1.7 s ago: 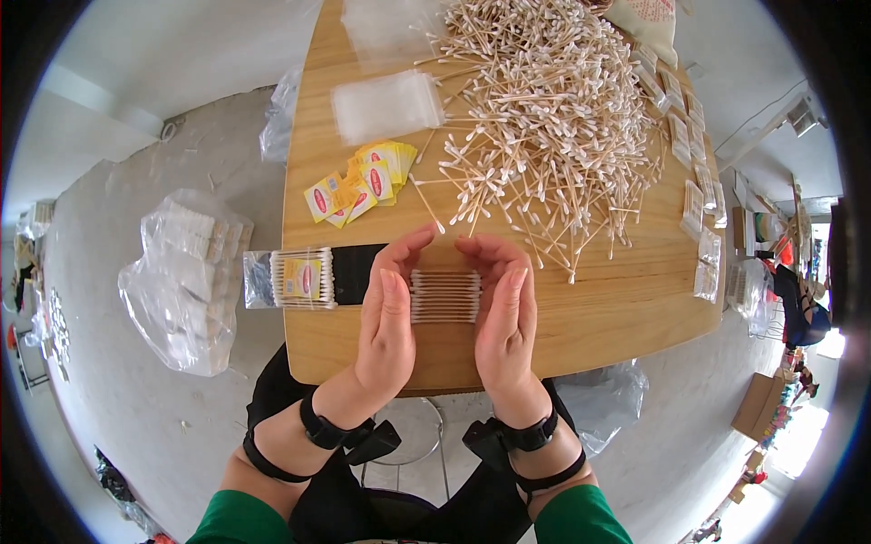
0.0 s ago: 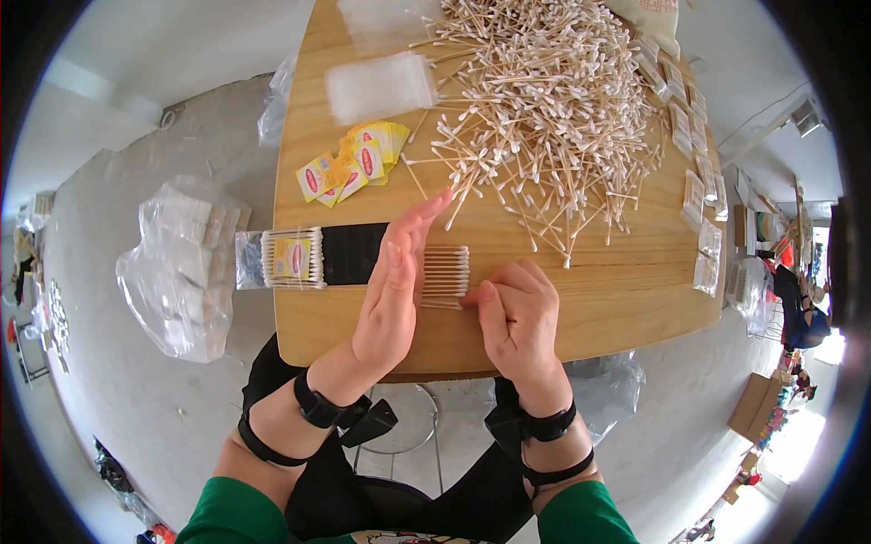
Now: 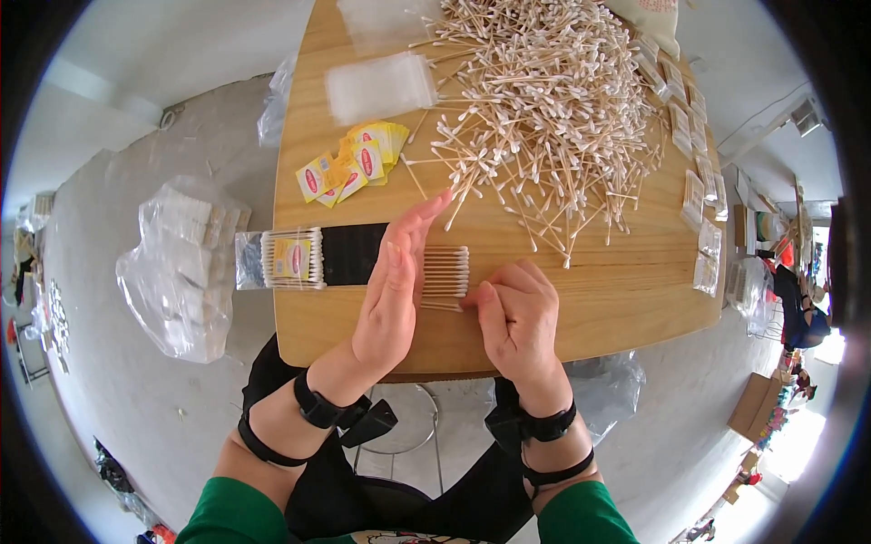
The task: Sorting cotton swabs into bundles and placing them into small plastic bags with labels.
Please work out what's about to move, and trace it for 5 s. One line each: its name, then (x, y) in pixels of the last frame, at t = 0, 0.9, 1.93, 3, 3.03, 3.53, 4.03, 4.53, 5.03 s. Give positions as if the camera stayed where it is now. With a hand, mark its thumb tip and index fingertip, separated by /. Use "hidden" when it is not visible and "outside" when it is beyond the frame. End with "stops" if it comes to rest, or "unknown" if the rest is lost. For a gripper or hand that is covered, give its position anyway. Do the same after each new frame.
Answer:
right hand: (483, 285)/(477, 304) (487, 271)/(476, 285) (488, 260)/(474, 264) (466, 255)/(468, 249) (465, 255)/(468, 249) (513, 273)/(520, 268) (481, 386)/(485, 376) (535, 249)/(544, 244) (495, 254)/(500, 252)

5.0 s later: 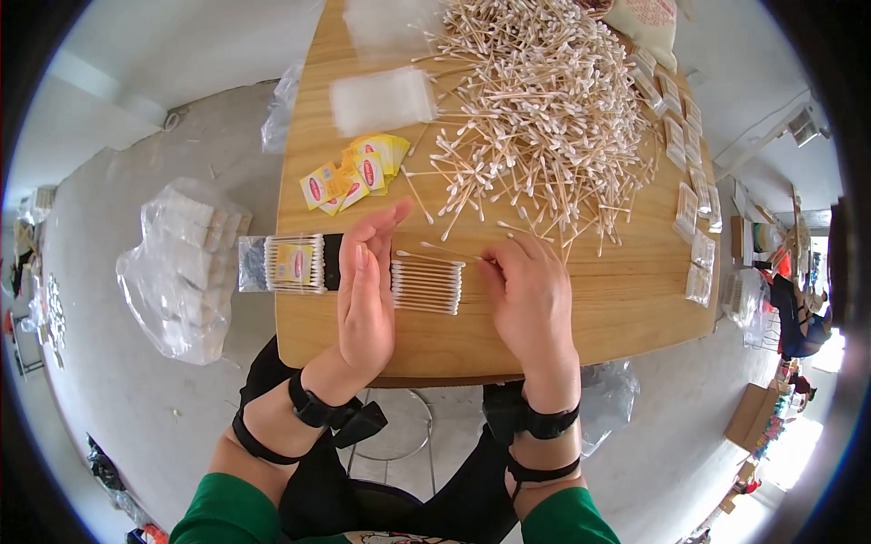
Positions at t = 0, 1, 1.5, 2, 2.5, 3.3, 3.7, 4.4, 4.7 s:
bundle of cotton swabs: (426, 284) (426, 284) (420, 282) (388, 268) (364, 263) (341, 262) (333, 263) (304, 262) hidden
small labeled plastic bag of swabs: (290, 262) (290, 262) (290, 262) (312, 266) (306, 265) (294, 265) stops
left hand: (361, 253)/(388, 208) (386, 260)/(418, 217) (343, 256)/(371, 204) (279, 230)/(270, 194) unknown
right hand: (489, 264)/(494, 262) (446, 290)/(461, 233) (430, 311)/(448, 246) (404, 295)/(410, 234) (380, 291)/(382, 231) (373, 256)/(381, 202) (359, 248)/(356, 200) (350, 238)/(332, 199) (338, 250)/(343, 203)

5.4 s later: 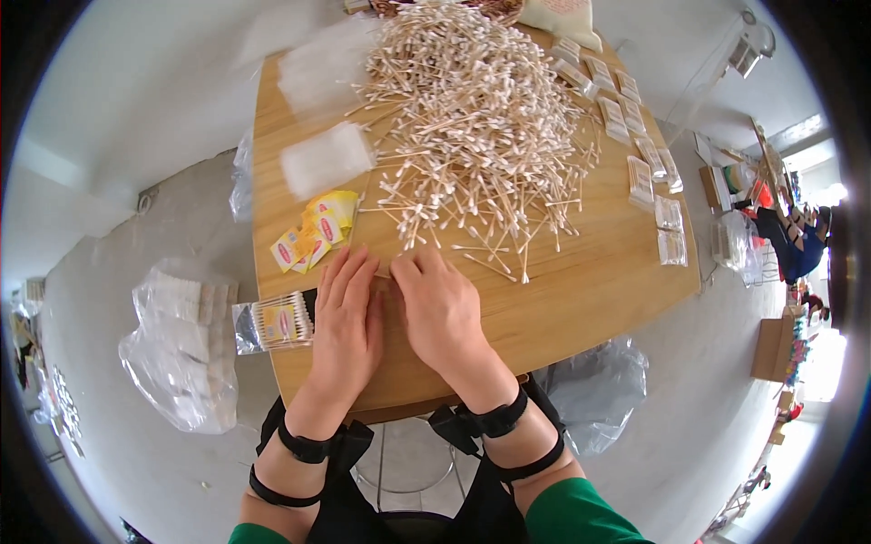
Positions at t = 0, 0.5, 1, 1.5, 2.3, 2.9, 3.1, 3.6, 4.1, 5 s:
left hand: (370, 297)/(372, 260) (425, 311)/(432, 276) (393, 300)/(407, 269) (421, 307)/(426, 290) (403, 301)/(413, 284) (421, 308)/(425, 288) (420, 310)/(427, 290) (418, 307)/(420, 292) stops
right hand: (405, 288)/(403, 273) (496, 269)/(502, 261) (451, 292)/(452, 289) (487, 267)/(487, 258) (471, 294)/(469, 284) (519, 278)/(507, 270) (509, 276)/(500, 270) (455, 287)/(430, 267) (461, 276)/(463, 266) (494, 292)/(489, 282)

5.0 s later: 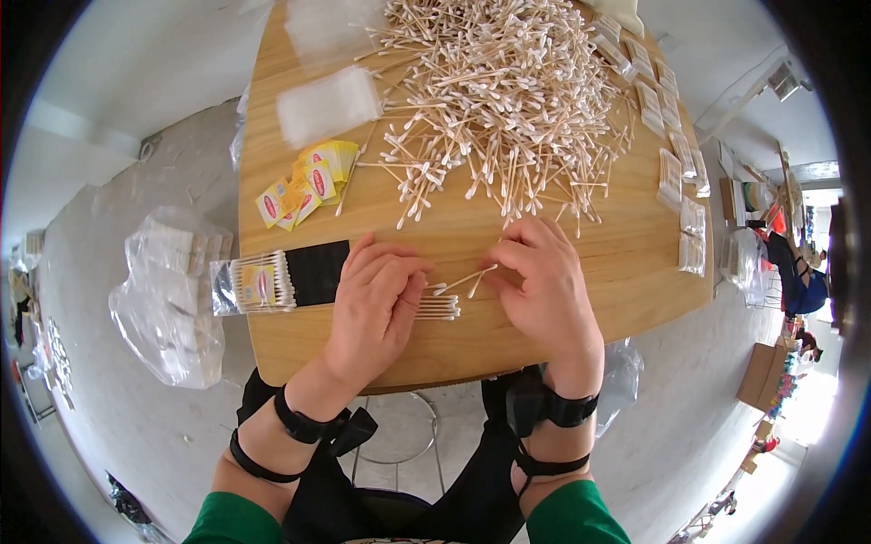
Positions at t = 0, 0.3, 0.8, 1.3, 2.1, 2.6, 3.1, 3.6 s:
left hand: (418, 273)/(425, 269) (423, 279)/(428, 269) (384, 264)/(398, 245) (421, 281)/(428, 259) (414, 278)/(422, 257) (392, 271)/(402, 243) (404, 279)/(410, 232) (409, 279)/(414, 237)
right hand: (502, 273)/(498, 261) (518, 270)/(520, 259) (447, 276)/(451, 270) (477, 262)/(479, 254) (507, 239)/(518, 237) (478, 272)/(484, 266) (484, 258)/(486, 252) (468, 268)/(466, 261)

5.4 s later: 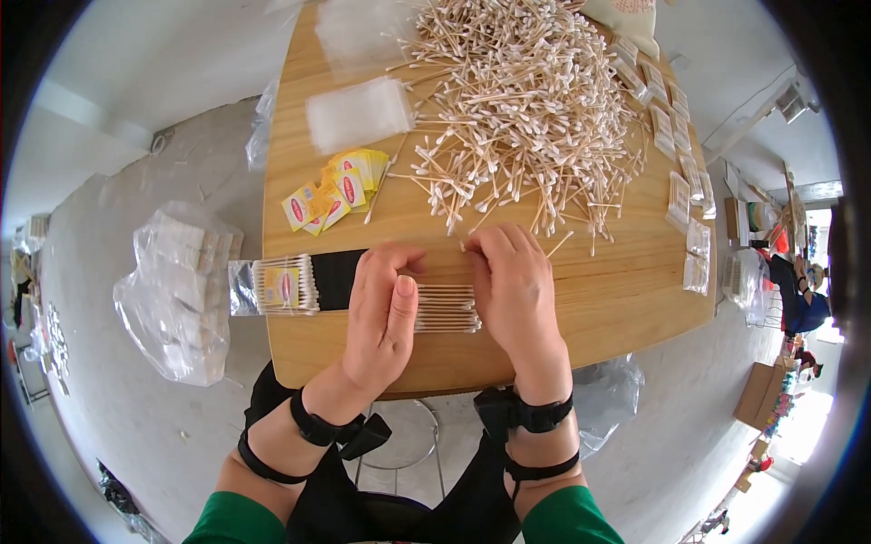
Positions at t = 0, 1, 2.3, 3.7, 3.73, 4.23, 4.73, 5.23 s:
single cotton swab: (559, 245) (559, 245) (559, 245) (559, 245) (559, 245) (559, 245) (559, 245) (574, 269)
left hand: (412, 276)/(418, 258) (425, 285)/(427, 251) (356, 275)/(391, 220) unknown
right hand: (477, 258)/(474, 244) (487, 265)/(483, 249) (524, 284)/(493, 237) (488, 296)/(474, 310) (488, 296)/(475, 310) (487, 289)/(477, 301) (484, 284)/(475, 293) (589, 269)/(593, 257)

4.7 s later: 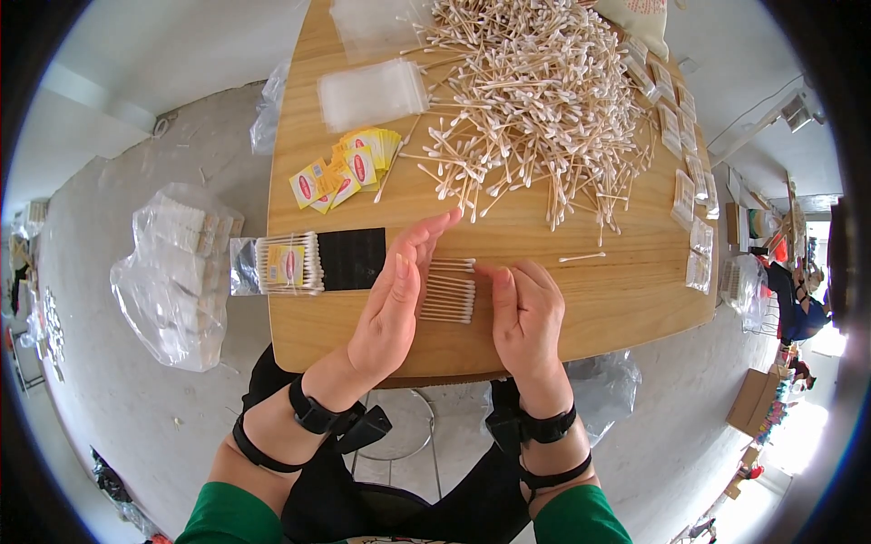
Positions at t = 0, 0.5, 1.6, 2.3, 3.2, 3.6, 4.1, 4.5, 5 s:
bundle of cotton swabs: (444, 290) (446, 292) (401, 271) (352, 260) (332, 260) (328, 261) (295, 264) hidden hidden
small labeled plastic bag of swabs: (282, 264) (282, 264) (297, 265) (303, 266) (290, 264) (286, 265) (285, 266) (287, 266) (310, 263)
left hand: (400, 259)/(448, 212) (404, 265)/(445, 217) (265, 230)/(253, 193) (273, 231)/(272, 189) (243, 236)/(250, 189) (208, 238)/(254, 191) (205, 240)/(256, 193) (223, 245)/(249, 196) (270, 277)/(282, 214)
right hand: (493, 269)/(483, 279) (596, 261)/(600, 248) (421, 297)/(433, 231) (376, 285)/(376, 221) (369, 247)/(374, 192) (352, 243)/(350, 192) (337, 240)/(324, 195) (335, 238)/(325, 191) (333, 306)/(349, 229)

